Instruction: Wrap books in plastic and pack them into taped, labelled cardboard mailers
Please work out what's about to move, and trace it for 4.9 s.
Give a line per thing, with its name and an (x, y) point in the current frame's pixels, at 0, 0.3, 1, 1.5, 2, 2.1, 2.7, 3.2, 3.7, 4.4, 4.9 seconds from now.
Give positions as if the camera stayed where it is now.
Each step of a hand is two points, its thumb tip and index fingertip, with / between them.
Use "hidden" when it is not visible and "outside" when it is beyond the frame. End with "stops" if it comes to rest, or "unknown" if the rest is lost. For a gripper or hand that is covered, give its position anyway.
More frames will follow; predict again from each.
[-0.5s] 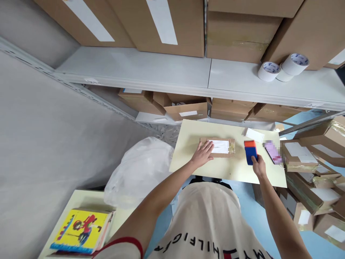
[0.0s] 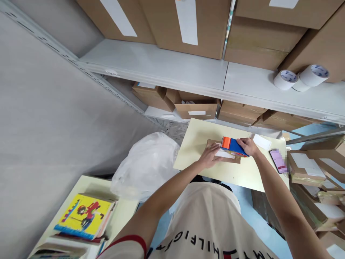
small cardboard mailer box: (224, 153) (222, 151) (222, 151) (222, 151) (224, 150) (224, 149) (218, 149) (216, 149) (217, 149) (219, 148) (215, 159)
orange and blue tape dispenser: (234, 146) (234, 147) (237, 150) (236, 151) (247, 153) (254, 155) (249, 157) (250, 156) (255, 162) (258, 165) (258, 165)
left hand: (221, 157)/(222, 147) (224, 140)/(224, 145) (201, 142)/(200, 143) (205, 145)/(201, 140) (217, 160)/(220, 138) (216, 160)/(219, 138) (235, 162)/(238, 149) (235, 163)/(239, 153) (236, 164)/(239, 155) (207, 149)/(206, 142) (208, 151)/(204, 150)
right hand: (234, 138)/(240, 148) (236, 140)/(242, 148) (240, 145)/(244, 150) (239, 145)/(243, 150) (249, 148)/(254, 153) (255, 150)/(259, 155) (253, 153)/(254, 157) (245, 150)/(247, 154) (250, 155)/(252, 159) (236, 165)/(244, 153) (231, 153)/(230, 151)

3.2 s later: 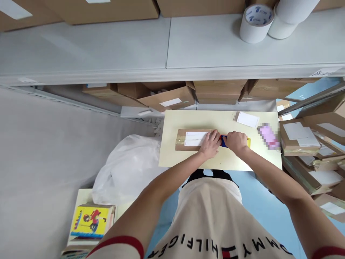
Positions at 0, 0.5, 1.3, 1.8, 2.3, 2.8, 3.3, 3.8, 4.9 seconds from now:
small cardboard mailer box: (196, 140) (197, 140) (197, 140) (196, 150) (196, 145) (196, 148) (196, 148) (197, 148) (198, 140)
orange and blue tape dispenser: (232, 142) (238, 148) (245, 148) (245, 148) (245, 148) (244, 146) (237, 151) (223, 169) (220, 136)
left hand: (218, 151)/(222, 140) (219, 152)/(223, 142) (182, 144)/(183, 135) (184, 145)/(183, 144) (184, 139)/(175, 130) (228, 137)/(229, 129) (231, 141)/(226, 142) (212, 146)/(210, 145) (210, 133)/(211, 124)
right hand: (225, 136)/(229, 140) (232, 141)/(236, 144) (221, 153)/(228, 138) (212, 142)/(213, 139) (215, 144)/(219, 137) (237, 151)/(239, 152) (239, 153)/(233, 160) (225, 169)/(216, 176) (225, 127)/(220, 131)

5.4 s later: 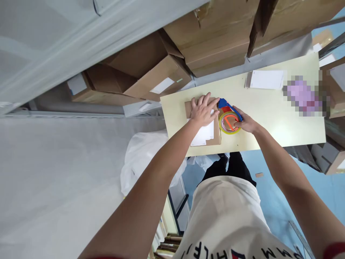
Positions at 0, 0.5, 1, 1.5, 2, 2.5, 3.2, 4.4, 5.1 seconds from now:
small cardboard mailer box: (203, 125) (203, 123) (193, 114) (194, 113) (201, 116) (202, 115) (195, 113) (190, 116) (190, 116)
orange and blue tape dispenser: (230, 117) (223, 164) (228, 115) (220, 145) (227, 110) (229, 155) (231, 113) (221, 127) outside
left hand: (217, 112)/(218, 99) (219, 112)/(219, 97) (212, 127)/(206, 102) (215, 125)/(208, 100) (211, 131)/(207, 107) (213, 130)/(209, 106) (219, 128)/(214, 100) (213, 139)/(210, 130) outside
right hand: (232, 125)/(231, 106) (225, 173)/(226, 152) (232, 120)/(226, 108) (224, 152)/(225, 134) (231, 116)/(225, 102) (231, 161)/(230, 141) (233, 118)/(229, 102) (237, 143)/(232, 120) (259, 43)/outside

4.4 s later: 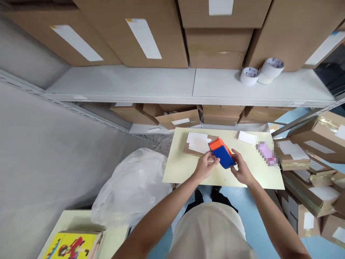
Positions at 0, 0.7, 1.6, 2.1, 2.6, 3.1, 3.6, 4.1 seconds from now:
small cardboard mailer box: (201, 145) (201, 145) (201, 145) (201, 148) (207, 156) stops
orange and blue tape dispenser: (222, 153) (233, 109) (232, 80) stops
left hand: (219, 157)/(215, 153) (230, 107)/(222, 103) (197, 126)/(194, 121) (188, 157)/(187, 152) (196, 157)/(193, 149) (202, 154)/(202, 144) (230, 144)/(228, 140) (237, 141)/(238, 141)
right hand: (230, 166)/(230, 150) (243, 123)/(246, 110) (230, 131)/(234, 123) (212, 161)/(218, 151) (220, 160)/(226, 150) (226, 159)/(229, 149) (240, 145)/(244, 138) (246, 146)/(241, 144)

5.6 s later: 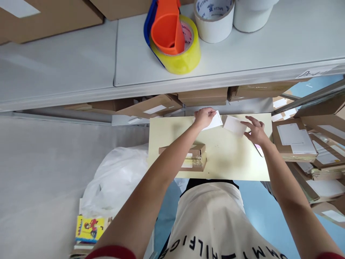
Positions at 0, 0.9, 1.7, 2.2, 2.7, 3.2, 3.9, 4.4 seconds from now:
white adhesive label: (213, 120) (168, 169) (133, 190) (121, 191) (127, 189) (131, 194) (130, 196) (152, 183)
left hand: (215, 113)/(216, 116) (157, 175)/(162, 168) (118, 210)/(134, 199) (127, 205)/(137, 200) (132, 200)/(140, 199) (128, 205)/(141, 196) (131, 202)/(134, 204) (122, 181)/(124, 181)
right hand: (243, 132)/(240, 123) (172, 174)/(177, 160) (132, 204)/(134, 196) (125, 207)/(130, 204) (136, 200)/(138, 200) (133, 202)/(137, 198) (128, 204)/(137, 200) (155, 182)/(164, 182)

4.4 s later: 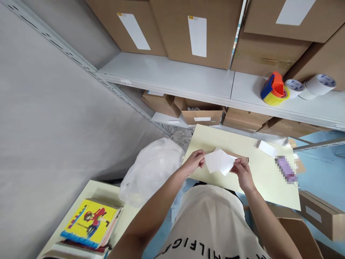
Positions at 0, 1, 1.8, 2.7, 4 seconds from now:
white adhesive label: (226, 163) (243, 161) (242, 168) (230, 163) (229, 161)
right hand: (234, 161)/(235, 165) (249, 169)/(248, 173) (256, 178)/(254, 171) (240, 162)/(238, 166) (236, 167)/(234, 159)

